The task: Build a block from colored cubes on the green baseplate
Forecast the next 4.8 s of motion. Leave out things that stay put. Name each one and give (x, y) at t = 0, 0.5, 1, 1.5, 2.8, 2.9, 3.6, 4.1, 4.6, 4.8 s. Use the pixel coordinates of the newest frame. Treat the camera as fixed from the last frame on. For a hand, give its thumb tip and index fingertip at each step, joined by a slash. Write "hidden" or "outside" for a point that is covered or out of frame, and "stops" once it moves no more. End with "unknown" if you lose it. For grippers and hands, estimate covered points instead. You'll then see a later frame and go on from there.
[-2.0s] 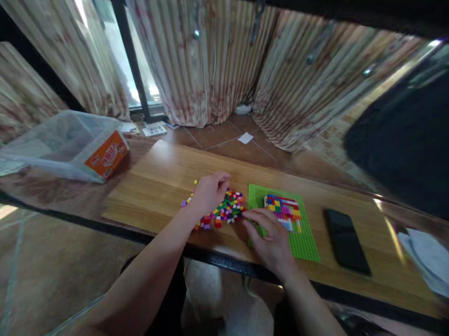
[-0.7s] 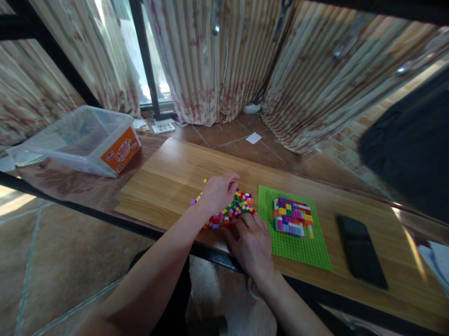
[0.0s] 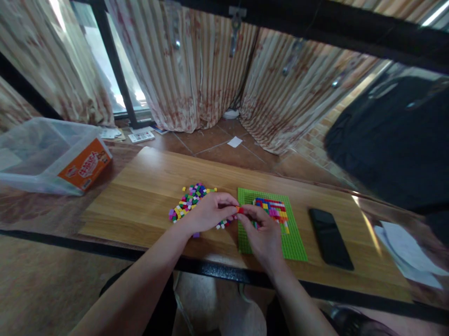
red cube: (241, 211) (245, 208) (268, 206) (290, 221) (284, 220) stops
left hand: (239, 212)/(241, 212) (247, 212)/(244, 215) (247, 211)/(244, 213) (239, 205)/(239, 207) stops
right hand: (240, 215)/(240, 210) (247, 211)/(245, 210) (271, 208)/(268, 206) (293, 223)/(290, 223) (287, 221)/(286, 224) (287, 221)/(285, 224) (288, 220)/(284, 222) (285, 220)/(285, 222) stops

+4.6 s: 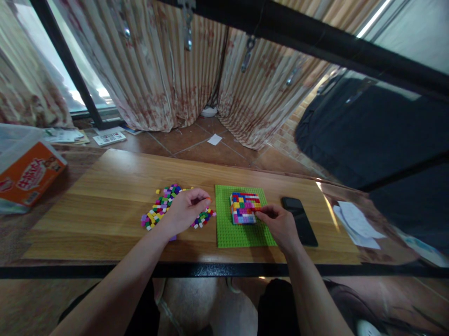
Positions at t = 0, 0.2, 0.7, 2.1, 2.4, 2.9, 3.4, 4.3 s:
orange cube: hidden hidden hidden hidden hidden hidden (222, 210) (246, 209)
left hand: (212, 202)/(211, 204) (213, 203)/(214, 206) (214, 204)/(214, 206) (214, 205)/(215, 207) (215, 206)/(215, 207) (217, 209)/(217, 210) (225, 214)/(225, 210) (230, 222)/(233, 215)
right hand: (256, 212)/(259, 212) (258, 213)/(260, 212) (261, 212)/(263, 211) (265, 206)/(266, 210) (258, 209)/(259, 212) (260, 207)/(260, 211) (229, 213)/(228, 209) (250, 209)/(246, 210)

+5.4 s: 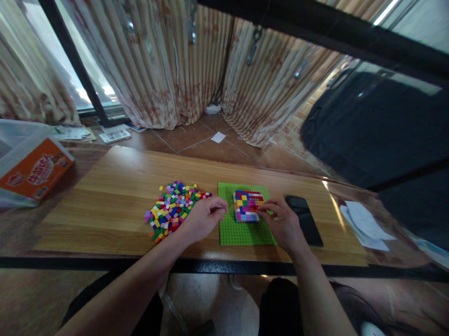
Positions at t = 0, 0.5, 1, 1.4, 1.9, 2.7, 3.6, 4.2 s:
red cube: hidden hidden hidden hidden (215, 214) (213, 212) (253, 205) (252, 205)
left hand: (226, 212)/(229, 212) (226, 211)/(228, 211) (225, 211)/(228, 211) (215, 198)/(216, 197) (199, 185)/(199, 184) stops
right hand: (259, 211)/(257, 211) (258, 210)/(260, 208) (259, 211)/(261, 208) (278, 200)/(281, 198) (224, 217)/(217, 215) (216, 213)/(213, 214) (256, 207)/(254, 205) (253, 208)/(253, 205)

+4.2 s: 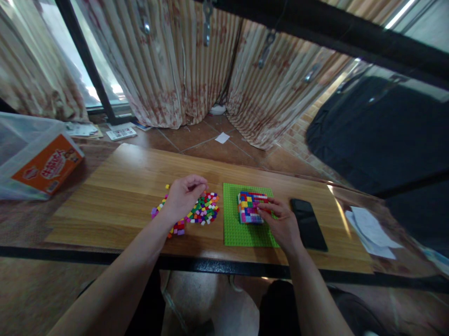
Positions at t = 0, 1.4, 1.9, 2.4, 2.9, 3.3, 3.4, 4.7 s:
magenta cube: hidden hidden (211, 222) (210, 221) (261, 206) (257, 209) (256, 209) hidden
right hand: (259, 209)/(257, 207) (271, 203)/(270, 200) (215, 225)/(210, 223) (212, 223)/(208, 223) (264, 209)/(260, 206) (259, 210)/(256, 208) (259, 210)/(256, 209) (258, 205)/(260, 205)

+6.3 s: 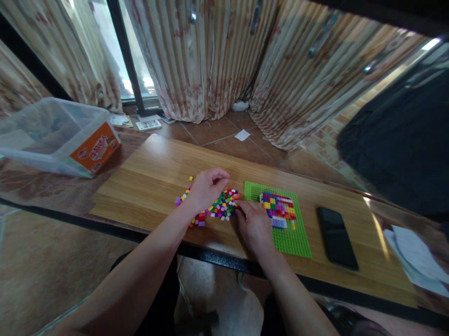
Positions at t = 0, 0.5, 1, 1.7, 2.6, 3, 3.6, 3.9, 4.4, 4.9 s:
small red cube: (235, 203) (256, 201) (294, 209) (277, 209) (278, 210) hidden hidden hidden hidden hidden
small red cube: hidden hidden hidden hidden hidden hidden hidden (235, 204) (252, 205) (298, 207)
right hand: (239, 209)/(233, 204) (260, 204)/(253, 202) (297, 211)/(289, 208) (281, 211)/(277, 210) (281, 211)/(280, 209) (296, 206)/(294, 202) (240, 207)/(234, 203) (237, 207)/(233, 206) (254, 208)/(250, 206) (302, 212)/(295, 207)

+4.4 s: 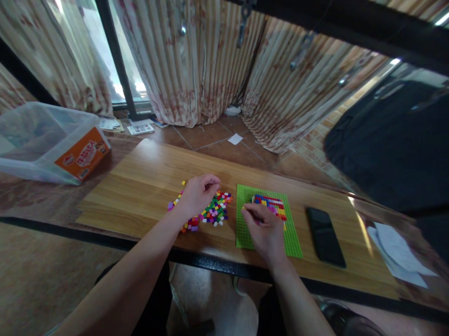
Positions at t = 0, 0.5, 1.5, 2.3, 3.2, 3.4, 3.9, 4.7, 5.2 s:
small red cube: (243, 208) (287, 209) (275, 215) (274, 213) hidden hidden hidden hidden hidden
pink cube: hidden hidden hidden hidden hidden (223, 202) (257, 208) (271, 216) (271, 214)
right hand: (245, 211)/(242, 210) (291, 213)/(285, 209) (276, 217)/(274, 217) (277, 216)/(276, 215) (225, 202)/(219, 201) (224, 203)/(219, 205) (262, 208)/(258, 207) (273, 216)/(272, 215) (272, 214)/(273, 216)

